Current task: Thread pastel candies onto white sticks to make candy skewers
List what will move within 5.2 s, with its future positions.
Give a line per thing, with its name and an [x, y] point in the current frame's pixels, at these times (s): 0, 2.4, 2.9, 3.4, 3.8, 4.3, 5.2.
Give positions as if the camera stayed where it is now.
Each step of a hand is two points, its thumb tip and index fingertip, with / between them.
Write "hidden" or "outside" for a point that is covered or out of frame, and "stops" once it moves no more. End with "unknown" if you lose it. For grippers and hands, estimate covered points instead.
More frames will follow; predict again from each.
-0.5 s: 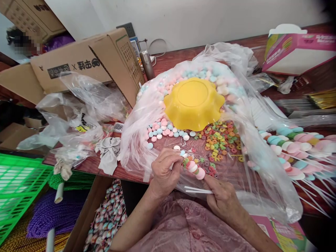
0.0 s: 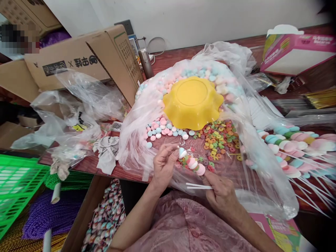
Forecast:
white stick for blue candy skewer: [199, 188] hidden [215, 160] [220, 160] [223, 160] [236, 160] [197, 168]
white stick: [199, 185] hidden [217, 158] [221, 159] [224, 159] [240, 161] [201, 169]
round blue candy: hidden hidden hidden hidden hidden [167, 151] [180, 156]
left hand: [177, 153]/[179, 147] [148, 148]/[152, 145] [150, 149]/[154, 146] [148, 140]/[150, 139] [150, 137]/[153, 137] [165, 153]/[170, 147] [184, 159]/[180, 151]

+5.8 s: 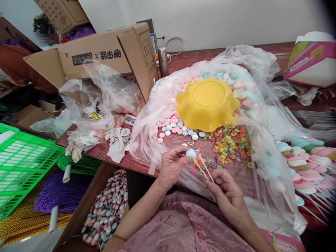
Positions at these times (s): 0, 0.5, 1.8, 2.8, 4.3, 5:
white stick for blue candy skewer: [201, 169] [204, 170] [249, 168] [244, 165] [239, 166] [220, 167]
white stick: [206, 169] [210, 170] [264, 173] [254, 168] [247, 165] [224, 165]
round blue candy: [191, 153] [194, 157] [251, 170] [245, 168] [243, 172] [227, 173]
orange candy ring: hidden hidden hidden hidden [240, 167] [222, 169]
left hand: [194, 159]/[188, 150] [191, 165]/[201, 164] [184, 145]/[184, 148] [215, 153]/[219, 154] [196, 138]/[196, 137] [176, 144]/[181, 141]
right hand: [209, 180]/[211, 183] [211, 180]/[209, 178] [255, 181]/[252, 180] [250, 181]/[244, 181] [246, 181]/[241, 179] [232, 181]/[227, 175]

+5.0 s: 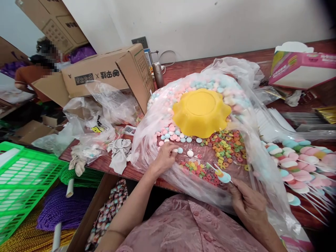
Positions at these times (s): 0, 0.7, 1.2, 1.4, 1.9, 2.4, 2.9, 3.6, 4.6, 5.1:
white stick for blue candy skewer: [217, 172] [215, 171] [222, 172] [222, 172] [224, 170] [223, 167] [222, 165] [210, 168] [206, 170] [205, 171]
white stick: [220, 170] [218, 170] [225, 170] [226, 171] [230, 170] [228, 166] [226, 165] [212, 166] hidden hidden
round blue candy: [224, 178] [223, 178] [228, 177] [228, 177] [230, 176] [229, 174] [227, 171] [216, 173] [211, 174] [211, 175]
orange candy ring: [219, 174] [217, 173] [222, 172] [223, 172] [225, 171] [224, 168] [223, 166] [210, 169] [206, 171] [205, 172]
round blue candy: hidden hidden hidden hidden hidden [203, 150] [200, 150] [194, 151] [191, 158] [189, 158]
round white candy: [190, 153] [193, 151] [202, 145] [205, 147] [205, 148] [207, 152] [209, 153] [196, 154] [191, 159] [189, 160]
left hand: [175, 152]/[180, 148] [194, 152]/[199, 152] [199, 146]/[205, 146] [201, 148]/[204, 148] [202, 149]/[205, 149] [201, 154]/[206, 148] [207, 156]/[213, 152] [197, 157]/[196, 148] [196, 164]/[192, 154] [195, 163]/[191, 153]
right hand: [229, 185]/[224, 180] [229, 185]/[225, 180] [234, 184]/[230, 179] [235, 184]/[230, 179] [235, 183]/[231, 178] [234, 181]/[230, 177] [234, 179]/[229, 175] [223, 180]/[217, 176] [219, 181]/[213, 176] [219, 183]/[214, 179]

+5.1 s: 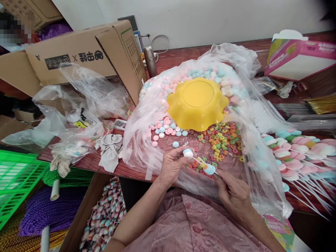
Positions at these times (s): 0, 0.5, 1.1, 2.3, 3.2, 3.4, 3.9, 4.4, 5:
white stick for blue candy skewer: [203, 165] [203, 166] [199, 165] [253, 164] [213, 164] [212, 164] [214, 165] [215, 166] [223, 162]
white stick: hidden hidden [204, 165] [253, 153] [225, 161] [219, 163] [220, 161] [222, 161] [228, 161]
round blue candy: [209, 169] [209, 171] [203, 170] [253, 169] [218, 168] [217, 168] [217, 169] [219, 169] [227, 167]
orange candy ring: [204, 166] [203, 167] [199, 165] [253, 164] [214, 164] [212, 164] [214, 165] [219, 164] [225, 164]
round blue candy: [187, 153] [190, 155] [193, 155] [252, 158] [208, 159] [206, 160] [211, 160] [213, 164] [221, 160]
green candy ring: hidden hidden hidden hidden [202, 151] [201, 155] [207, 155] [212, 156] [217, 157]
round white candy: [188, 155] [191, 157] [194, 157] [252, 161] [210, 161] [208, 161] [212, 162] [215, 165] [222, 162]
left hand: [194, 158]/[189, 148] [196, 161]/[192, 150] [196, 160]/[195, 153] [200, 144]/[203, 146] [205, 155]/[201, 149] [203, 158]/[202, 154] [210, 169]/[214, 159] [216, 171]/[219, 162] [185, 150]/[189, 148]
right hand: [218, 177]/[213, 173] [217, 177]/[210, 173] [209, 178]/[203, 175] [253, 172]/[248, 173] [225, 175]/[221, 171] [223, 175]/[220, 170] [220, 175]/[216, 173] [220, 174]/[217, 172] [230, 173]/[228, 169]

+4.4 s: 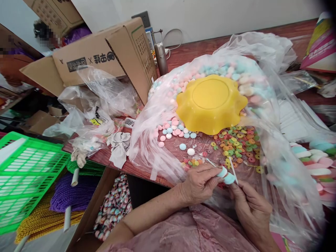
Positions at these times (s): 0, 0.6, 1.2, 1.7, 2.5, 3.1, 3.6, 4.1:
white stick for blue candy skewer: [224, 175] [235, 172] [232, 172] [228, 172] [220, 173] [217, 173] [213, 168] [215, 171]
white stick: [234, 170] [242, 171] hidden hidden hidden hidden [218, 167] hidden
round blue candy: [229, 178] [240, 178] [236, 177] [234, 176] [228, 180] [222, 179] stops
orange candy ring: [230, 173] [237, 173] [233, 172] [229, 173] [224, 176] [218, 175] stops
round blue candy: [223, 172] [232, 169] [227, 168] [224, 169] [218, 171] [213, 170] [210, 166] [212, 169]
green candy ring: [222, 164] [228, 165] [224, 165] [220, 165] [212, 168] [209, 166] [206, 162] [207, 165]
round blue candy: [183, 146] hidden hidden hidden [205, 158] [205, 158] [202, 155] [205, 161]
round white candy: [224, 174] [234, 171] [230, 170] [226, 170] [220, 172] [214, 172] [212, 168] [214, 170]
round white candy: [191, 151] [191, 151] [191, 151] [192, 151] [206, 161] [207, 161] [204, 159] [207, 163]
left hand: [225, 182]/[229, 172] [192, 153]/[196, 151] [181, 146]/[188, 145] [191, 149]/[195, 150] [211, 166]/[203, 154] [208, 163]/[206, 160] [200, 157]/[196, 144] [203, 164]/[213, 158]
right hand: [230, 185]/[226, 182] [243, 185]/[241, 180] [241, 184]/[237, 179] [240, 185]/[235, 180] [237, 189]/[229, 182] [232, 189]/[225, 183] [226, 184]/[220, 181] [230, 184]/[223, 179]

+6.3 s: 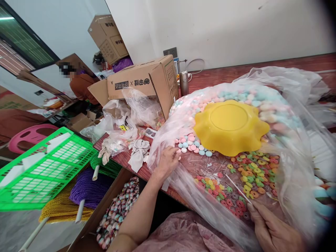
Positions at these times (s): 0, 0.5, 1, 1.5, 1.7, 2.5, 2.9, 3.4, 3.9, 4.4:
white stick: [239, 189] [240, 189] [238, 189] [239, 190] [238, 190] [241, 191] [255, 195] [253, 199] [215, 188] [211, 190]
round pink candy: hidden [191, 158] [186, 161] [191, 159] [190, 157] [186, 165] [187, 166] [187, 167] [197, 169] [195, 171]
left hand: [180, 153]/[182, 154] [189, 158]/[189, 158] [182, 160]/[190, 159] [189, 157]/[188, 161] [189, 157]/[189, 160] [186, 162]/[187, 166] [190, 168]/[189, 167] [189, 166]/[189, 159] [198, 173]/[196, 165] [198, 176]/[196, 169]
right hand: [251, 213]/[248, 204] [250, 210]/[247, 202] [249, 209]/[246, 202] [249, 208]/[247, 202] [249, 209]/[245, 201] [249, 208]/[246, 203] [257, 210]/[254, 204] [256, 213]/[251, 205] [233, 208]/[222, 199] [229, 207]/[220, 202]

